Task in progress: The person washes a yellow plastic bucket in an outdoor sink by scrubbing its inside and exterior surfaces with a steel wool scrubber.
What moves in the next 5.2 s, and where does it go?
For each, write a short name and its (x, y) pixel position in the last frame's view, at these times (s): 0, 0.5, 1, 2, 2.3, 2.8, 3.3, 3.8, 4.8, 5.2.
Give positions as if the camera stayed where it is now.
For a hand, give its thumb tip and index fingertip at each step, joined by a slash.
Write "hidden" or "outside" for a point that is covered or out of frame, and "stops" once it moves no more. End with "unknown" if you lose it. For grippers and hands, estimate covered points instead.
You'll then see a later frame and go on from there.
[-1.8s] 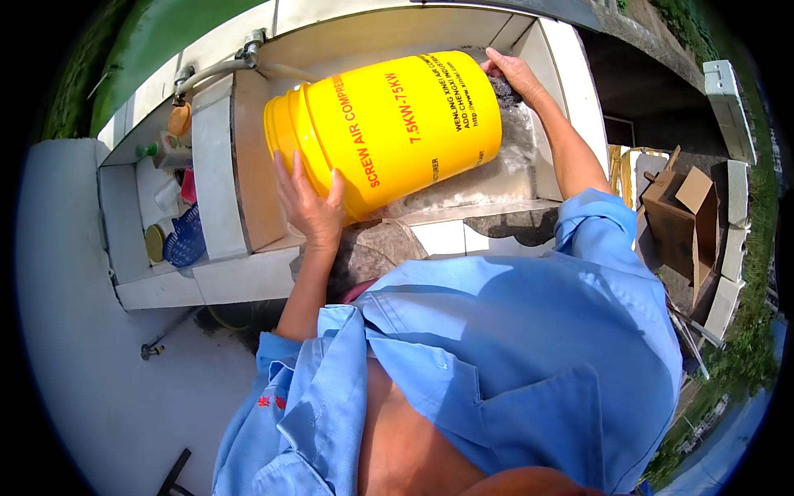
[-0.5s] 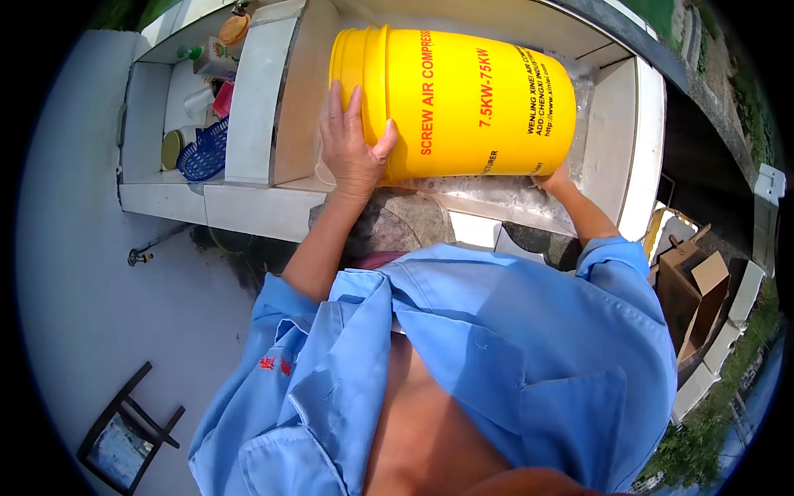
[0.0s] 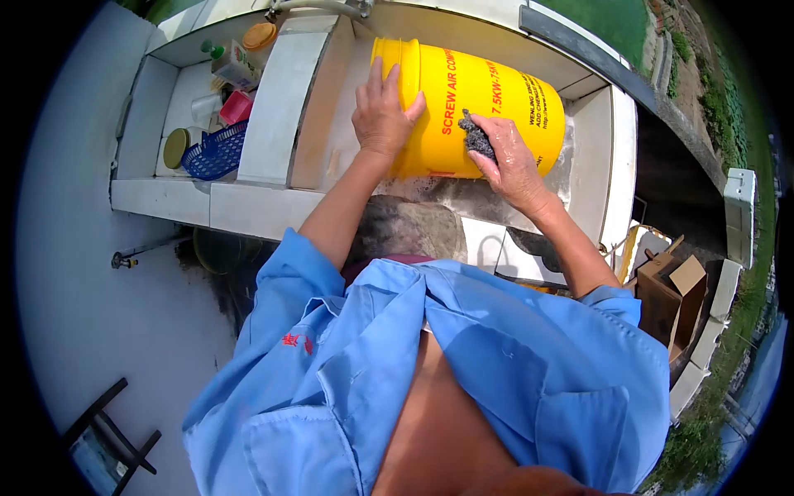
yellow plastic bucket: (466, 112) (453, 102) (463, 98) (468, 104) (468, 104) (469, 111) (472, 104) (471, 90) (462, 119) (461, 121)
steel wool scrubber: (478, 138) (416, 41) (420, 83) (490, 78) (529, 80) (479, 101) (510, 136) (541, 82) (488, 155) (542, 102)
left hand: (418, 95)/(396, 67) (412, 125)/(392, 94) (418, 117)/(395, 83) (421, 107)/(396, 70) (425, 103)/(399, 66) (425, 117)/(401, 76) (423, 87)/(388, 49) (433, 110)/(418, 71) (420, 57)/(405, 37) (408, 75)/(397, 50)
right hand: (469, 142)/(466, 113) (420, 40)/(419, 41) (431, 92)/(420, 72) (493, 94)/(493, 76) (529, 90)/(530, 75) (490, 117)/(491, 93) (517, 153)/(517, 129) (548, 82)/(539, 72) (496, 170)/(487, 158) (544, 93)/(536, 92)

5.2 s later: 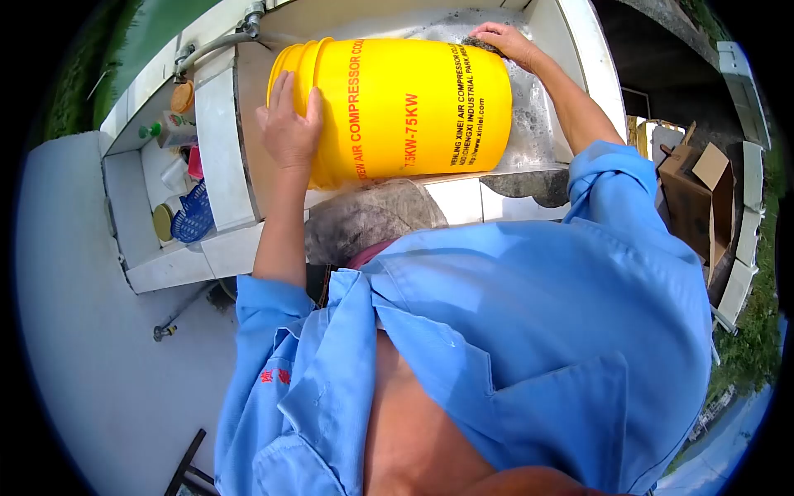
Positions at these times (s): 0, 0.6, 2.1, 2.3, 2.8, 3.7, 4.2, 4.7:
yellow plastic bucket: (390, 109) (384, 105) (383, 92) (385, 87) (380, 104) (388, 115) (394, 108) (382, 113)
steel wool scrubber: (481, 45) (448, 42) (515, 64) (486, 31) (452, 23) (363, 117) (471, 21) (333, 125)
left hand: (314, 90)/(292, 71) (307, 120)/(284, 97) (311, 89)/(285, 71) (311, 74)/(286, 56) (320, 117)/(291, 99) (319, 118)/(293, 96) (329, 119)/(296, 100) (301, 120)/(274, 115)
right hand: (479, 34)/(471, 35) (452, 41)/(445, 44) (503, 66)/(499, 59) (475, 37)/(467, 24) (444, 15)/(440, 14) (388, 122)/(377, 104) (471, 12)/(464, 9) (346, 131)/(339, 127)

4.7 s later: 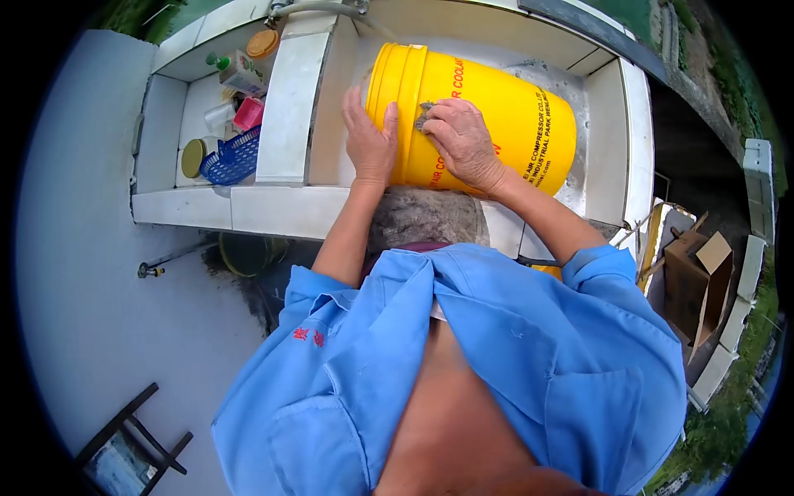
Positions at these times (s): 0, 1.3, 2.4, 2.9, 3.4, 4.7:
yellow plastic bucket: (471, 124) (464, 116) (466, 118) (454, 115) (435, 107) (472, 118)
steel wool scrubber: (427, 118) (402, 95) (403, 119) (364, 44) (382, 51) (383, 95)
left hand: (398, 103)/(373, 88) (386, 113)/(380, 125) (390, 112)/(386, 119) (394, 116)/(387, 124) (401, 127)/(393, 133) (399, 141)/(389, 144)
right hand: (436, 128)/(432, 122) (411, 93)/(409, 82) (410, 111)/(407, 105) (366, 41)/(368, 39) (373, 47)/(381, 45) (384, 96)/(387, 90)

